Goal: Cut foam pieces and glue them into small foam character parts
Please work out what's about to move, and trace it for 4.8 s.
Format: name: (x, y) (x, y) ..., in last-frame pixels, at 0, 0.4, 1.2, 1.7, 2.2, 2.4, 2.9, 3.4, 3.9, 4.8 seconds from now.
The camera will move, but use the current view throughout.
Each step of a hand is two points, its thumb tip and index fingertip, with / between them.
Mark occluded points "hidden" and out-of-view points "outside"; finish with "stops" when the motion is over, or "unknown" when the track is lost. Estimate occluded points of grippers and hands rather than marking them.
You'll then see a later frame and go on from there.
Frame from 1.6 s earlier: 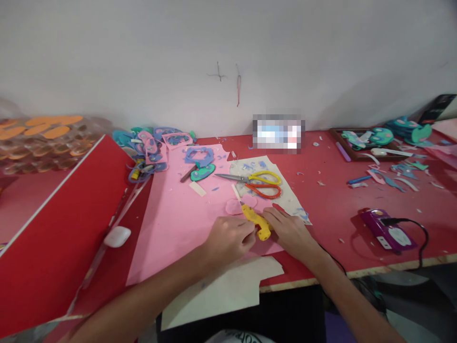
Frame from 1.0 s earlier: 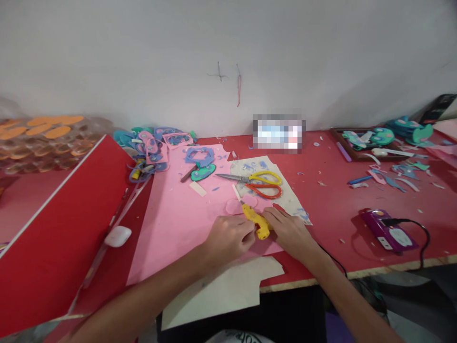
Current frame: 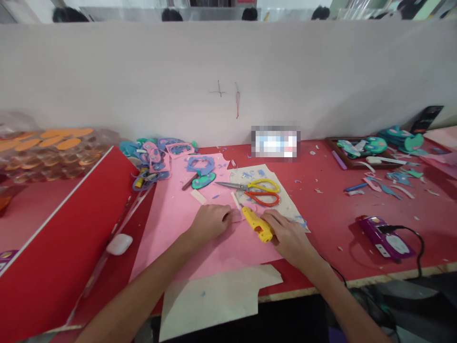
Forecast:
yellow hot glue gun: (258, 224) (263, 222) (322, 208) stops
left hand: (228, 213)/(224, 221) (228, 212)/(224, 221) (229, 211)/(226, 216) (235, 217)/(234, 208) (237, 220)/(235, 208) (236, 220)/(235, 208) (237, 221)/(236, 208) (233, 219)/(235, 208) stops
right hand: (278, 232)/(261, 219) (278, 231)/(263, 219) (324, 210)/(327, 201) (247, 186)/(241, 187) (242, 192)/(234, 188) (240, 192)/(233, 191) (236, 198)/(237, 196) (237, 196)/(237, 199) (240, 198)/(237, 199) (237, 200)/(234, 206)

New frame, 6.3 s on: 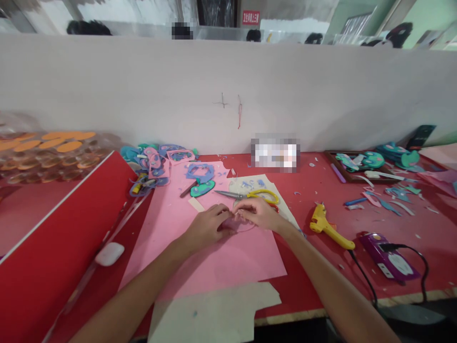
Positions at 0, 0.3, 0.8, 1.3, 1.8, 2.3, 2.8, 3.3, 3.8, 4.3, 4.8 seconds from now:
left hand: (231, 230)/(231, 220) (230, 229)/(234, 218) (229, 228)/(233, 219) (230, 220)/(233, 212) (230, 216)/(235, 210) (228, 216)/(236, 213) (229, 216)/(235, 213) (229, 216)/(235, 214) (232, 225)/(236, 222) stops

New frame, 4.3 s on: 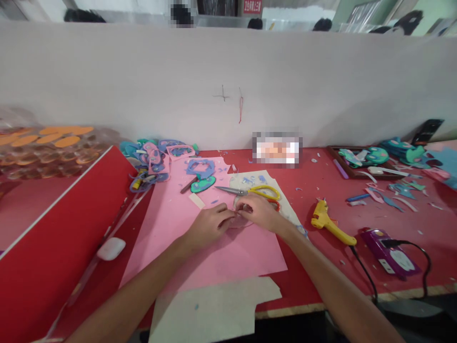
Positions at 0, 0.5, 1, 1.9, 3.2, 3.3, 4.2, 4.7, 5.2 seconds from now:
pink and purple foam character piece: (240, 221) (240, 221) (240, 221) (242, 220) (237, 218) (237, 217) (235, 203) stops
left hand: (230, 218)/(236, 221) (230, 219)/(236, 219) (234, 224)/(236, 218) (232, 225)/(238, 218) (224, 210)/(231, 205) (227, 211)/(233, 204) (230, 207)/(231, 203) (228, 209)/(227, 214) (229, 207)/(228, 211)
right hand: (240, 211)/(238, 214) (242, 211)/(239, 213) (242, 210)/(238, 214) (246, 202)/(239, 205) (243, 217)/(249, 214) (242, 215)/(250, 214) (238, 201)/(242, 206) stops

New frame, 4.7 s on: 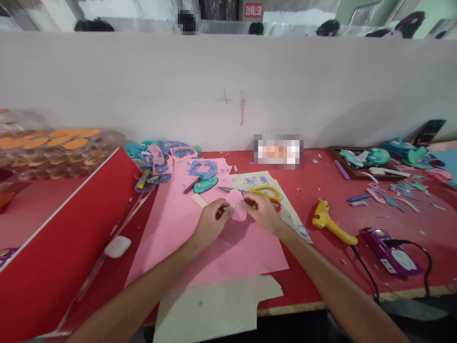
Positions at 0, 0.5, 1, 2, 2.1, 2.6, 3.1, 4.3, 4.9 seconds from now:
pink and purple foam character piece: (236, 205) (239, 203) (241, 202) (235, 208) (236, 207) (236, 207) (239, 203) (219, 186) (174, 184)
left hand: (230, 209)/(229, 214) (231, 206)/(230, 211) (230, 207)/(230, 208) (231, 211)/(230, 215) (231, 210)/(230, 215) (231, 210)/(229, 215) (230, 207)/(229, 211) (217, 192)/(215, 200) (183, 182)/(182, 181)
right hand: (240, 202)/(244, 208) (242, 200)/(246, 205) (245, 198)/(248, 203) (239, 204)/(245, 210) (239, 204)/(244, 209) (239, 204)/(243, 209) (243, 200)/(246, 205) (246, 208)/(236, 190) (249, 204)/(233, 196)

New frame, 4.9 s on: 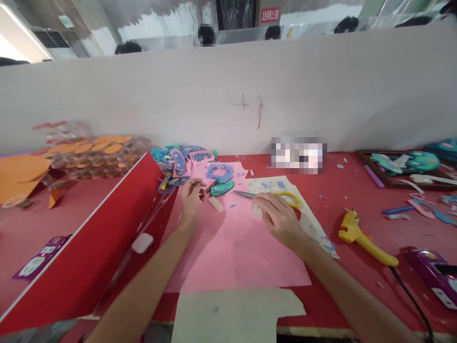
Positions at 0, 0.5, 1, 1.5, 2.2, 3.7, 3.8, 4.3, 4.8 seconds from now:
pink and purple foam character piece: (194, 186) (181, 160) stops
flat beige strip: (216, 204) (216, 204) (216, 204) (216, 204) (220, 205) (194, 173) (194, 174) (197, 181) (197, 181)
left hand: (202, 184)/(201, 183) (213, 188)/(215, 186) (214, 188)/(216, 186) (216, 189)/(218, 187) (215, 187)/(220, 198) (200, 182)/(196, 173) (200, 184)/(196, 171) (220, 195)/(221, 186) (219, 194)/(219, 186)
right hand: (267, 209)/(251, 200) (278, 205)/(275, 198) (286, 205)/(276, 198) (282, 202)/(276, 194) (284, 195)/(287, 214) (278, 202)/(289, 219) (279, 201)/(290, 218) (285, 196)/(290, 216) (282, 197)/(288, 218)

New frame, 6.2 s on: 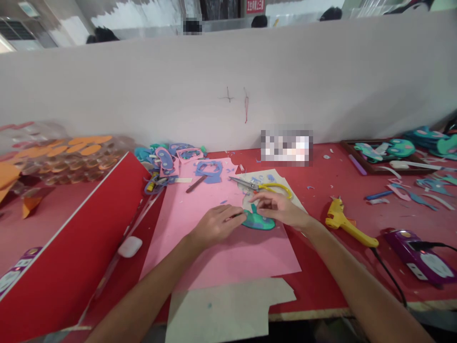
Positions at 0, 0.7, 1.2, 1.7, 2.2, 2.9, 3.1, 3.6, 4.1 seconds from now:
left hand: (237, 220)/(246, 220) (235, 217)/(242, 216) (248, 229)/(254, 220) (250, 232)/(259, 223) (241, 218)/(250, 210) (196, 191)/(203, 187) stops
right hand: (257, 210)/(250, 202) (261, 214)/(257, 206) (278, 184)/(275, 186) (274, 186)/(271, 189) (270, 188)/(268, 191) (275, 183)/(269, 183) (283, 160)/(281, 150) (283, 150)/(284, 139) (287, 150)/(289, 140)

